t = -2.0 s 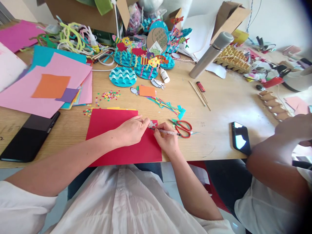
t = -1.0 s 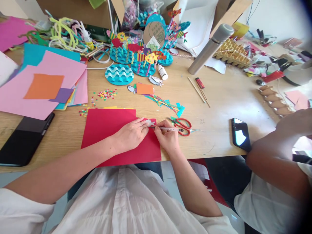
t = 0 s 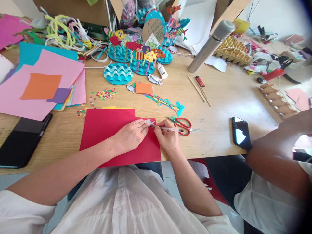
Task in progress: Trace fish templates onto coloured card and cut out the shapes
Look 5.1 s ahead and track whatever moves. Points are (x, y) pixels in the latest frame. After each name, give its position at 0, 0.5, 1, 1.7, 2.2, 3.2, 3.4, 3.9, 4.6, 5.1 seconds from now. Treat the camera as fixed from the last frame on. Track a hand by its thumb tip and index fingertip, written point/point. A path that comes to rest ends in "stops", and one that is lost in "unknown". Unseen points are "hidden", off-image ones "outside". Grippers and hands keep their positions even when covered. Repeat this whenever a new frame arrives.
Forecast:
clear pen: (167, 129) (168, 128) (169, 128) (169, 128) (172, 128) stops
left hand: (143, 132)/(149, 127) (143, 132)/(150, 127) (144, 131)/(150, 128) (146, 126)/(151, 126) (149, 127)/(152, 125) stops
right hand: (157, 127)/(156, 130) (157, 127)/(157, 129) (159, 126)/(158, 128) (160, 127)/(160, 129) (161, 127)/(161, 129) (163, 126)/(163, 129) stops

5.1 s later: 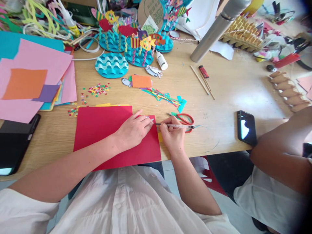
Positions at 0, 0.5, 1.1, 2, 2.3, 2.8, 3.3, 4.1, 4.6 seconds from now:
clear pen: (174, 125) (183, 129) (173, 126) (174, 126) (174, 126) (174, 126) (175, 126) (161, 125) (160, 120)
right hand: (163, 125)/(163, 127) (172, 121)/(170, 121) (162, 124)/(161, 127) (163, 124)/(162, 127) (163, 123)/(163, 127) (163, 124)/(162, 127) (165, 124)/(164, 127) (155, 122)/(150, 118) (155, 122)/(150, 118)

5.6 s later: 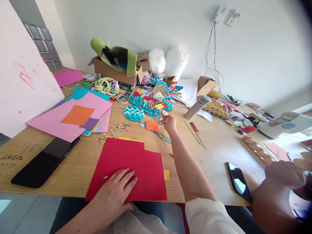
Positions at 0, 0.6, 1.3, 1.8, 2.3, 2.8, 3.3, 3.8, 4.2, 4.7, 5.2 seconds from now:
large red card sheet: (129, 169) (124, 164) (127, 162) (130, 172) (131, 176) (129, 175) (130, 177) (130, 175) (125, 175) stops
red-handled scissors: (186, 163) (186, 163) (189, 163) (195, 208) (189, 202) (187, 202) (187, 204) (177, 229) (171, 230) (169, 227) (167, 227)
left hand: (129, 205)/(138, 180) (130, 187)/(137, 183) (126, 180)/(132, 176) (118, 198)/(137, 188) (116, 202)/(136, 194) (115, 201)/(134, 192) (117, 230)/(113, 226) (132, 206)/(138, 205) (131, 212)/(133, 214) (133, 215)/(128, 227) (132, 217)/(127, 231)
right hand: (161, 121)/(161, 119) (172, 159)/(162, 150) (194, 168)/(187, 161) (188, 200)/(190, 213) (178, 199)/(188, 208) (174, 201)/(184, 205) (177, 206)/(185, 207) (165, 220)/(174, 231) (158, 221)/(166, 227) (157, 224)/(164, 228) (154, 224)/(163, 228)

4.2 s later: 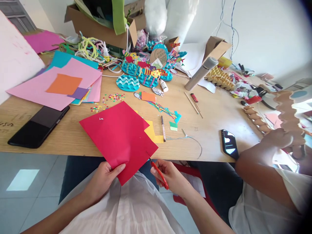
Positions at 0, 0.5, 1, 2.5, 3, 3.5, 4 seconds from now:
large red card sheet: (119, 139) (120, 137) (121, 138) (122, 136) (123, 136) (126, 144) (119, 129)
red-handled scissors: (159, 174) (157, 172) (156, 173) (154, 171) (154, 169) (150, 171) (158, 179)
left hand: (126, 165)/(128, 167) (127, 167)/(124, 176) (127, 168)/(123, 178) (126, 171)/(122, 181) (124, 170)/(124, 175) (121, 153)/(123, 146) (113, 143)/(115, 136)
right hand: (148, 169)/(156, 174) (147, 171)/(154, 175) (145, 171)/(154, 175) (144, 172)/(148, 173) (142, 170)/(148, 173) (138, 170)/(146, 174) (150, 189)/(155, 180)

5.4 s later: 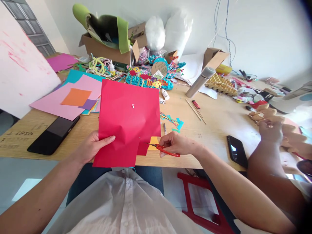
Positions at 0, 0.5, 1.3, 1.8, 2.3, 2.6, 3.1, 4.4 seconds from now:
large red card sheet: (128, 121) (129, 119) (129, 120) (129, 121) (130, 122) (131, 121) (120, 112) (101, 114)
red-handled scissors: (163, 150) (161, 146) (160, 147) (158, 148) (158, 149) (157, 149) (161, 150) (172, 154)
small red card piece: hidden hidden hidden hidden hidden hidden (145, 158) (164, 106)
left hand: (116, 139)/(118, 134) (116, 135)/(118, 130) (117, 133)/(118, 130) (116, 132)/(117, 127) (117, 134)/(119, 131) (118, 134)/(120, 133) (113, 127)/(114, 123) (102, 122)/(97, 118)
right hand: (158, 156)/(166, 152) (155, 154)/(159, 150) (154, 154)/(160, 150) (153, 156)/(156, 148) (154, 156)/(159, 154) (153, 155)/(162, 154) (161, 151)/(160, 149) (166, 102)/(165, 107)

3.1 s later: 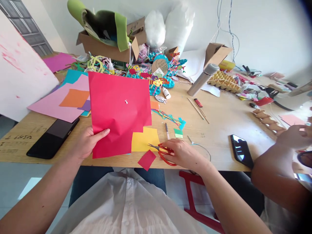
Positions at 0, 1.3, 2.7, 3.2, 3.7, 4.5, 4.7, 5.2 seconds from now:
large red card sheet: (119, 114) (100, 117) (117, 133) (72, 87) (73, 94) stops
red-handled scissors: (163, 152) (174, 156) stops
small red card piece: (147, 160) (166, 106) (153, 106) stops
black-outlined paper fish template: hidden (140, 103) (140, 103) (140, 103) (140, 103) (136, 105) (135, 106) (133, 107)
left hand: (113, 130)/(114, 126) (102, 125)/(96, 121) (103, 127)/(103, 117) (59, 87)/(58, 81) (64, 82)/(51, 78) (107, 135)/(109, 119) (106, 140)/(110, 125) (103, 143)/(108, 129)
right hand: (163, 153)/(162, 151) (168, 102)/(166, 107) (146, 120)/(146, 120) (170, 135)/(168, 137) (152, 119)/(150, 122) (135, 111)/(133, 111) (134, 109)/(132, 109) (133, 108)/(134, 106)

